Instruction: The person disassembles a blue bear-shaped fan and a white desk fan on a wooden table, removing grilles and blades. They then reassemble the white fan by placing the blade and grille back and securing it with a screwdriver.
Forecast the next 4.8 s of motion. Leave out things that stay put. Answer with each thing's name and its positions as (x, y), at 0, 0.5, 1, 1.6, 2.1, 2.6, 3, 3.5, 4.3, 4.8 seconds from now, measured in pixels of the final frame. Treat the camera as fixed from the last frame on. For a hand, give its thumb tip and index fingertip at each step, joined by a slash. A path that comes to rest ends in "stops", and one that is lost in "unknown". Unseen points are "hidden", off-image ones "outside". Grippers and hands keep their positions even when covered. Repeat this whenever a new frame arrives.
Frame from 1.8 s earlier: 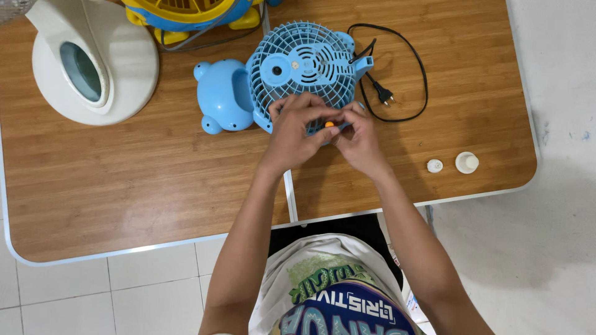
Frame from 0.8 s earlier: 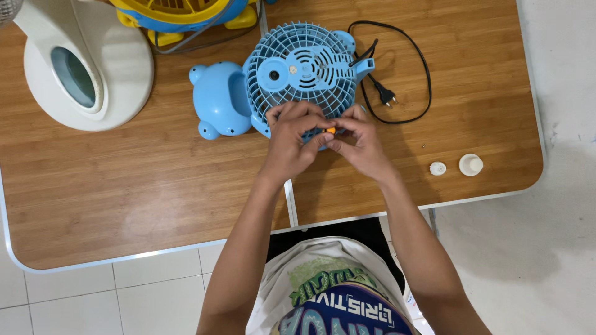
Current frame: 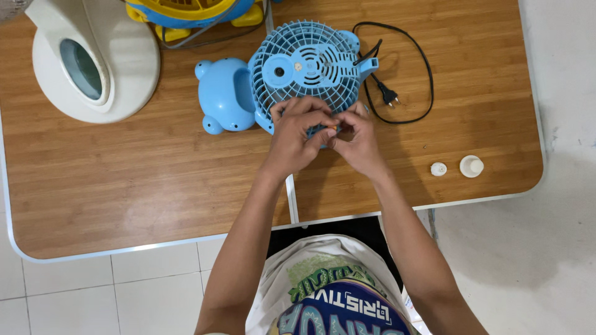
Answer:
right hand: (322, 138)/(329, 124) (330, 130)/(337, 127) (329, 137)/(330, 119) (324, 132)/(326, 123) (327, 138)/(326, 123) (321, 130)/(330, 122) (327, 133)/(328, 124) stops

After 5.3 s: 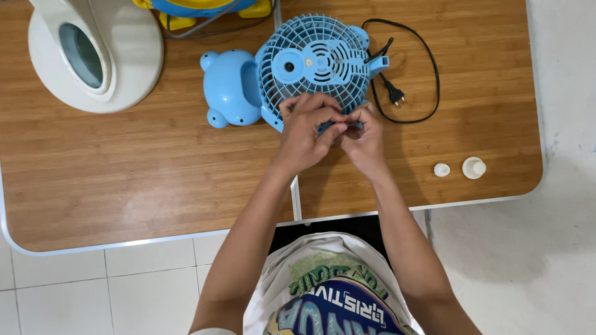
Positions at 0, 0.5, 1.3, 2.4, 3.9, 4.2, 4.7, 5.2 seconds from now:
blue bear-shaped fan: (301, 73) (301, 73) (301, 73) (301, 73) (300, 84) (324, 88) (377, 75) (374, 71)
black and orange screwdriver: (343, 124) (339, 124) (350, 125) (419, 121) (273, 110) (297, 110) (341, 72) (350, 103)
left hand: (345, 130)/(343, 123) (351, 133)/(342, 119) (358, 135)/(353, 118) (428, 122)/(423, 119) (283, 104)/(271, 102) (306, 104)/(295, 97) (352, 68)/(341, 45) (361, 98)/(348, 93)
right hand: (332, 131)/(343, 126) (334, 129)/(336, 122) (352, 142)/(358, 133) (444, 145)/(448, 142) (376, 88)/(366, 45) (401, 99)/(403, 73) (421, 114)/(430, 102) (420, 63)/(431, 40)

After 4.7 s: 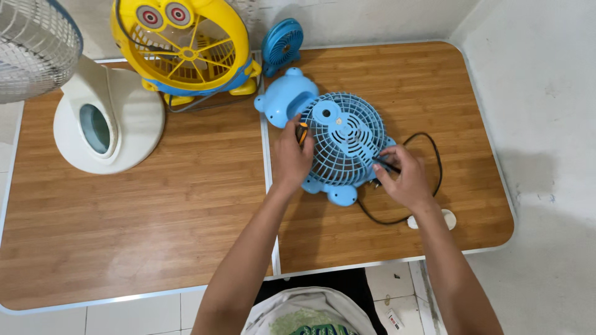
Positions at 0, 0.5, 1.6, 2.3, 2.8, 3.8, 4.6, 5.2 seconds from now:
blue bear-shaped fan: (333, 135) (331, 132) (321, 113) stops
black and orange screwdriver: (302, 134) (311, 159) (284, 120) (278, 124) (348, 168) (344, 162) (346, 163) (352, 148)
left hand: (310, 131)/(300, 114) (319, 154)/(308, 150) (289, 122)/(277, 106) (284, 122)/(275, 109) (338, 169)/(336, 165) (344, 163)/(339, 163) (344, 164)/(342, 164) (359, 154)/(359, 139)
right hand: (374, 166)/(381, 155) (369, 125)/(378, 107) (334, 131)/(363, 127) (342, 129)/(365, 120) (351, 172)/(350, 161) (346, 178)/(347, 174) (347, 181)/(347, 174) (351, 178)/(348, 165)

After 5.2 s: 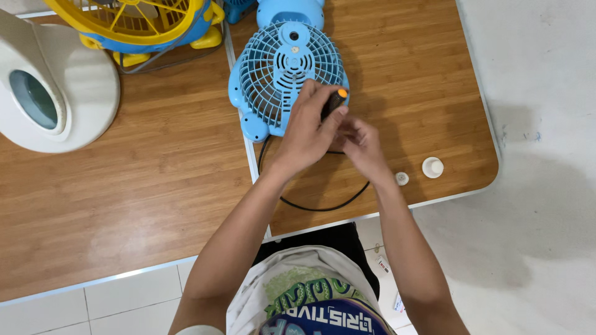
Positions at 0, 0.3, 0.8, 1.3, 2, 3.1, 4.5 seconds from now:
black and orange screwdriver: (334, 103) (340, 110) (337, 119) stops
left hand: (343, 111)/(341, 92) (340, 120)/(346, 97) (332, 127)/(345, 110) (342, 127)/(346, 114) (338, 126)/(345, 117) (343, 125)/(341, 118) (345, 127)/(336, 113)

